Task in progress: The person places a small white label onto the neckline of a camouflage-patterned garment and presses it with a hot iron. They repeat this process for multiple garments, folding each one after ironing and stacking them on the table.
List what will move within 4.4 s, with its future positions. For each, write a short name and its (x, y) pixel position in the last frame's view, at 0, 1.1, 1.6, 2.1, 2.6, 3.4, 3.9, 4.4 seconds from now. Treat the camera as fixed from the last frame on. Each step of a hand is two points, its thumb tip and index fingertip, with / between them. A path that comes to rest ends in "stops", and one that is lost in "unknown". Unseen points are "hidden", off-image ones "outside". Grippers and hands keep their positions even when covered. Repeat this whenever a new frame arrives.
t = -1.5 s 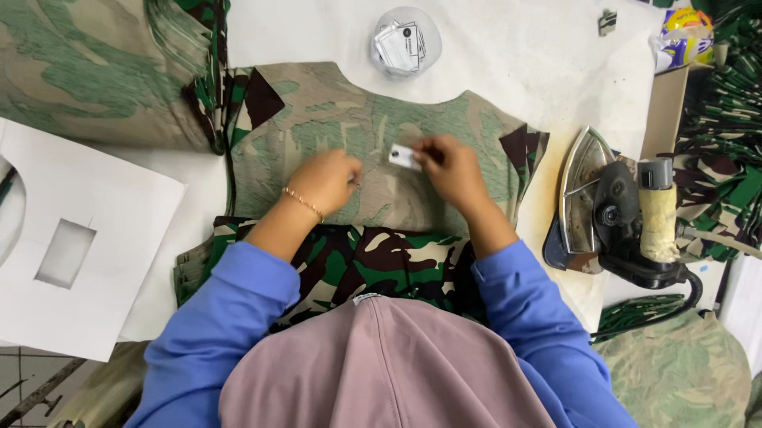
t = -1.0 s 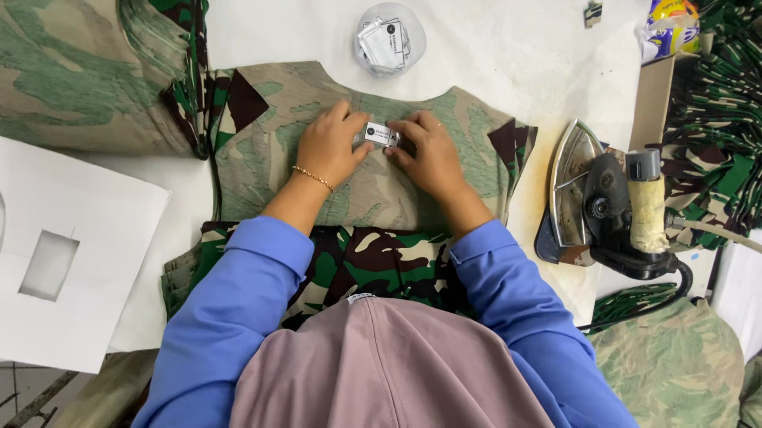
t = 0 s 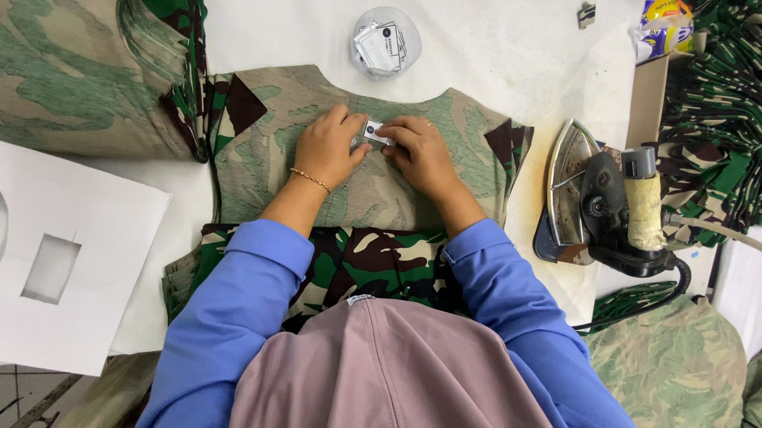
steam iron with taped handle: (607, 204) (607, 204) (607, 204) (607, 204) (607, 204) (414, 162) (542, 191) (602, 214)
stack of white labels: (355, 144) hidden hidden hidden hidden hidden hidden (321, 288)
left hand: (365, 150)/(364, 120) (363, 147)/(362, 127) (347, 147)/(349, 126) (336, 222)/(340, 196) (329, 276)/(340, 263) (325, 273)/(331, 267) stops
right hand: (382, 150)/(378, 135) (386, 148)/(388, 129) (405, 156)/(408, 139) (455, 191)/(462, 167) (649, 193)/(696, 167) (380, 147)/(405, 122) (543, 150)/(573, 145) (475, 275)/(489, 245)

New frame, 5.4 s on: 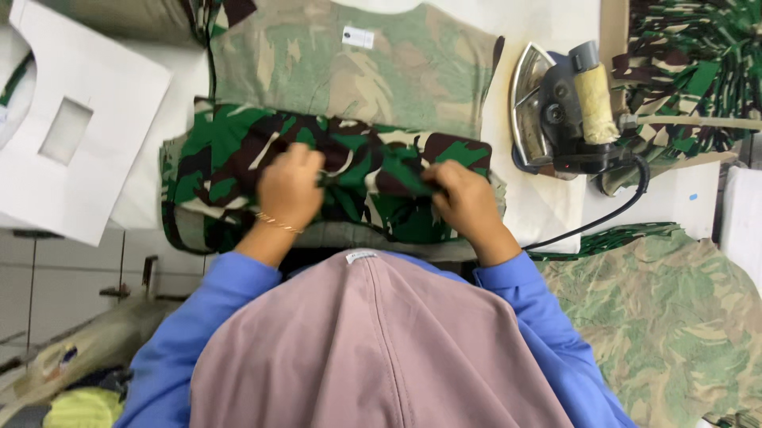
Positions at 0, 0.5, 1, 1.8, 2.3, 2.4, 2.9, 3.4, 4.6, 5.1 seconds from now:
stack of white labels: hidden hidden hidden hidden hidden hidden hidden (335, 132) (352, 145) (350, 139)
camouflage garment panel: (351, 164) (351, 86) (348, 81) (353, 75) (351, 73) (347, 70) (356, 66) (347, 63) stops
left hand: (310, 175)/(316, 169) (192, 48)/(231, 14) (243, 1)/outside (330, 27)/(333, 25) (258, 23)/(274, 7) outside (340, 47)/(350, 44) (332, 108)/(355, 90) (354, 120)/(370, 87) (349, 114)/(367, 85)
right hand: (435, 195)/(424, 179) (500, 84)/(489, 74) (447, 16)/(449, 9) (363, 51)/(361, 27) (383, 105)/(393, 74) (410, 78)/(416, 43) (403, 51)/(401, 19) (337, 130)/(338, 98) (349, 136)/(363, 117) (348, 132)/(358, 138)

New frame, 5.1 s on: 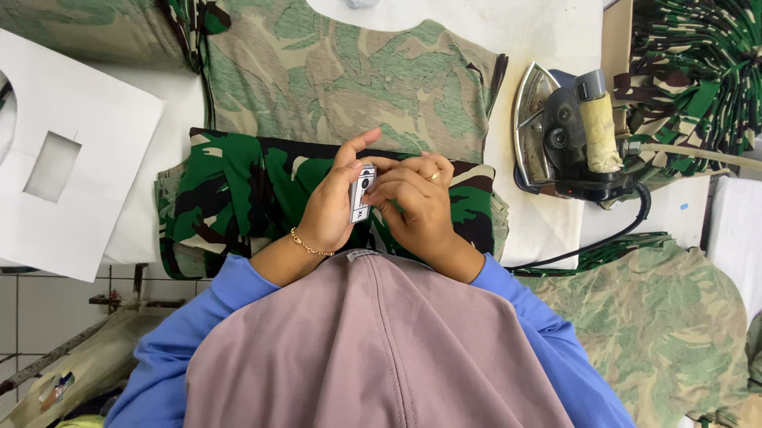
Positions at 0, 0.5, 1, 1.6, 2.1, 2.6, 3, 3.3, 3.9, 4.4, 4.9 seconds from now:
steam iron with taped handle: (571, 133) (571, 133) (571, 133) (571, 133) (571, 133) (571, 133) (571, 133) (571, 133) (571, 133) (571, 133) (511, 112)
small white label: hidden hidden hidden (371, 158) (350, 54) (354, 52) (360, 54) stops
stack of white labels: (362, 194) (361, 186) (363, 188) (343, 153) (326, 47) hidden hidden hidden (328, 51) (293, 128) (299, 143)
left hand: (359, 165)/(376, 130) (360, 160)/(373, 123) (361, 161)/(372, 126) (369, 158)/(364, 142) (339, 62)/(337, 27) (344, 64)/(346, 43) (346, 65)/(345, 43) (348, 66)/(345, 40) (341, 59)/(338, 27) (296, 118)/(306, 98) (298, 137)/(303, 116)
right hand: (361, 194)/(372, 200) (361, 179)/(370, 169) (364, 185)/(373, 185) (371, 155)/(373, 114) (359, 47)/(361, 42) (361, 65)/(364, 40) (364, 63)/(367, 41) (366, 65)/(367, 42) (374, 70)/(376, 45) (577, 69)/(620, 27) (494, 68)/(526, 57)

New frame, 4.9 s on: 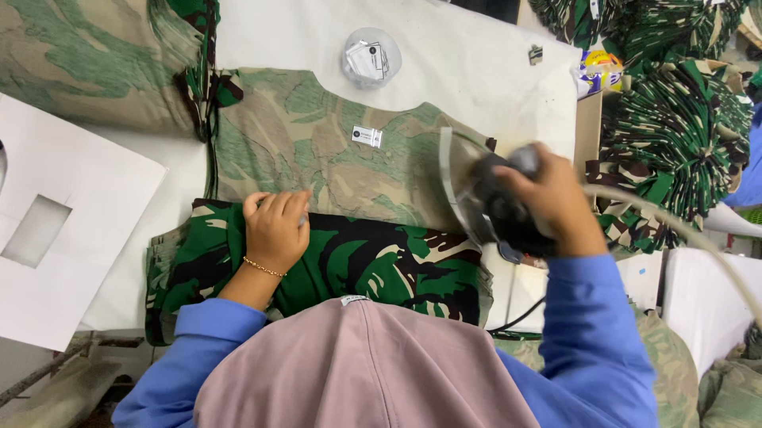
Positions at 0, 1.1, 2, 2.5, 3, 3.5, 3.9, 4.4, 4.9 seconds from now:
steam iron with taped handle: (500, 200) (540, 214) (549, 212) stops
stack of white labels: (301, 221) (302, 217) (336, 325) (342, 322) (344, 319) (220, 302) (266, 175) (269, 79) (268, 72)
camouflage garment panel: (343, 259) (343, 259) (330, 251) (338, 255) (337, 257) (339, 257) (350, 193) (350, 161) (348, 160)
left hand: (301, 214)/(308, 197) (302, 214)/(310, 197) (350, 332)/(349, 309) (354, 319)/(351, 316) (358, 311)/(354, 312) (218, 305)/(241, 293) (266, 178)/(269, 175) (270, 83)/(269, 80) (269, 75)/(267, 72)
right hand: (490, 171)/(517, 160) (546, 179)/(572, 176) (374, 295)/(378, 298) (405, 327)/(403, 320) (365, 336)/(377, 316) (456, 319)/(453, 318) (438, 202)/(439, 200) (437, 120)/(445, 119) (435, 117)/(440, 112)

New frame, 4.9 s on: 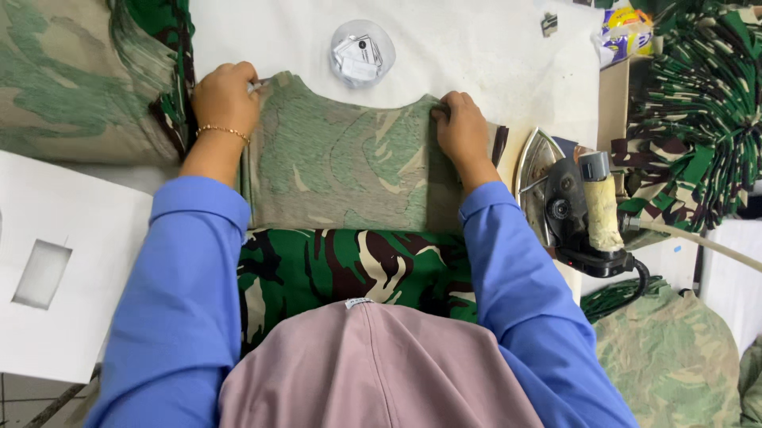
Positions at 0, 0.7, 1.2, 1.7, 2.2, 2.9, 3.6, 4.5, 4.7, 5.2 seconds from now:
small white label: hidden hidden hidden hidden hidden (382, 252) (356, 136) stops
stack of white labels: (255, 86) hidden hidden (319, 148) (347, 302) (315, 272) (329, 137) hidden hidden (276, 274)
left hand: (256, 89)/(253, 86) (307, 135)/(320, 118) (340, 158)/(351, 137) (327, 147)/(327, 123) (349, 291)/(361, 242) (335, 259)/(332, 247) (342, 148)/(338, 124) (342, 148)/(343, 125) (338, 150)/(335, 116) (281, 258)/(287, 240)
right hand: (439, 113)/(444, 107) (354, 159)/(356, 114) (432, 164)/(436, 127) (401, 141)/(407, 106) (359, 303)/(361, 281) (388, 253)/(384, 246) (363, 152)/(365, 123) (367, 148)/(368, 126) (378, 153)/(379, 129) (584, 169)/(605, 174)

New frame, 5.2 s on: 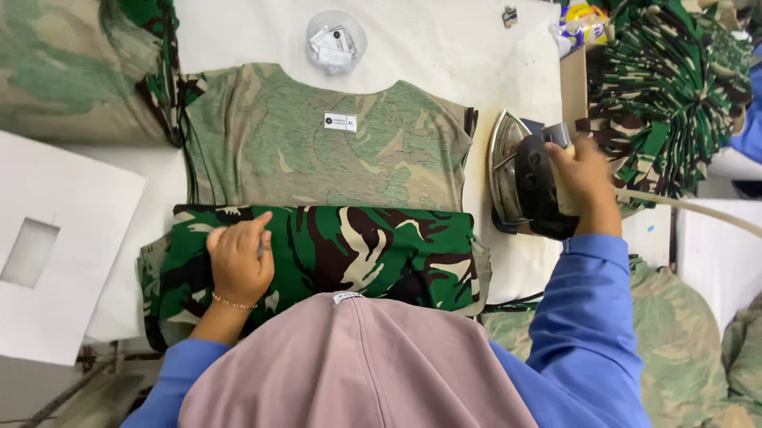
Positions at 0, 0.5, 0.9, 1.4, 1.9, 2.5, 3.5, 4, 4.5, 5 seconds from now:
steam iron with taped handle: (538, 178) (435, 160) (366, 139) (526, 175) (539, 176) stops
stack of white labels: (261, 247) (266, 245) (261, 249) (268, 246) (314, 298) (311, 303) (224, 130) (224, 70) (236, 86) hidden
camouflage garment panel: (326, 252) (326, 252) (326, 252) (326, 252) (324, 245) (329, 245) (332, 175) (334, 158) (326, 156) (332, 153)
left hand: (265, 232)/(270, 215) (270, 231)/(272, 216) (266, 231)/(267, 218) (273, 231)/(274, 220) (325, 294)/(329, 281) (307, 306)/(315, 301) (225, 126)/(226, 125) (234, 64)/(225, 59) (238, 79)/(231, 74) (310, 112)/(320, 100)
right hand: (546, 142)/(567, 147) (417, 140)/(441, 118) (332, 117)/(361, 109) (518, 141)/(544, 142) (352, 311)/(363, 301) (352, 314)/(361, 285) (416, 152)/(430, 150) (415, 99)/(426, 97) (400, 106)/(391, 95) (348, 127)/(341, 86)

